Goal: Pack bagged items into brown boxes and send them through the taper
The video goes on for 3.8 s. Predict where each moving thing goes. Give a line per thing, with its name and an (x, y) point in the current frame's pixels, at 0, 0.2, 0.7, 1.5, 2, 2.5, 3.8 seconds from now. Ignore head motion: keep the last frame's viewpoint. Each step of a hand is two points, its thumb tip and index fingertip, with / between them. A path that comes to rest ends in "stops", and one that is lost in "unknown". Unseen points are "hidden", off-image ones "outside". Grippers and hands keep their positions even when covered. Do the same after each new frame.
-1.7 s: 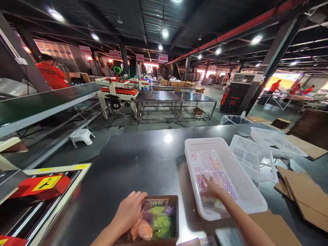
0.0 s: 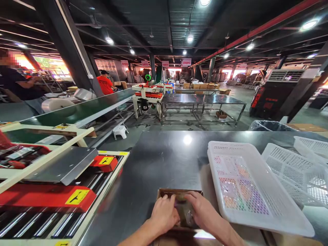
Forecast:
brown cardboard box: (179, 213) (179, 207) (179, 208) (182, 207) (180, 212) (180, 212) (182, 215)
small clear bagged item: (189, 215) (184, 207) (188, 209) (191, 200) (191, 219) (181, 215) hidden
pink and white card: hidden hidden hidden hidden hidden (183, 197) (173, 211)
left hand: (174, 215)/(174, 198) (175, 207)/(176, 195) (175, 204)/(178, 194) (174, 197)/(177, 191) (180, 214)/(191, 211) (169, 215)/(173, 215) (181, 223)/(180, 218)
right hand: (194, 210)/(181, 198) (189, 203)/(180, 193) (195, 186)/(191, 184) (203, 197)/(193, 188) outside (198, 201)/(188, 192) (185, 204)/(178, 199)

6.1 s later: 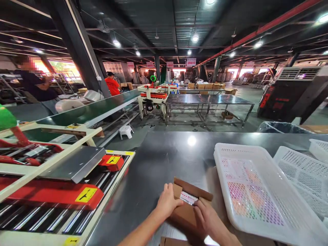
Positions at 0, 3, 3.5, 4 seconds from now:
brown cardboard box: (189, 209) (181, 215) stops
left hand: (181, 202)/(176, 190) (169, 224)/(170, 216) unknown
right hand: (199, 204)/(192, 205) outside/(202, 218) (174, 238)/(172, 214) (199, 227)/(198, 208)

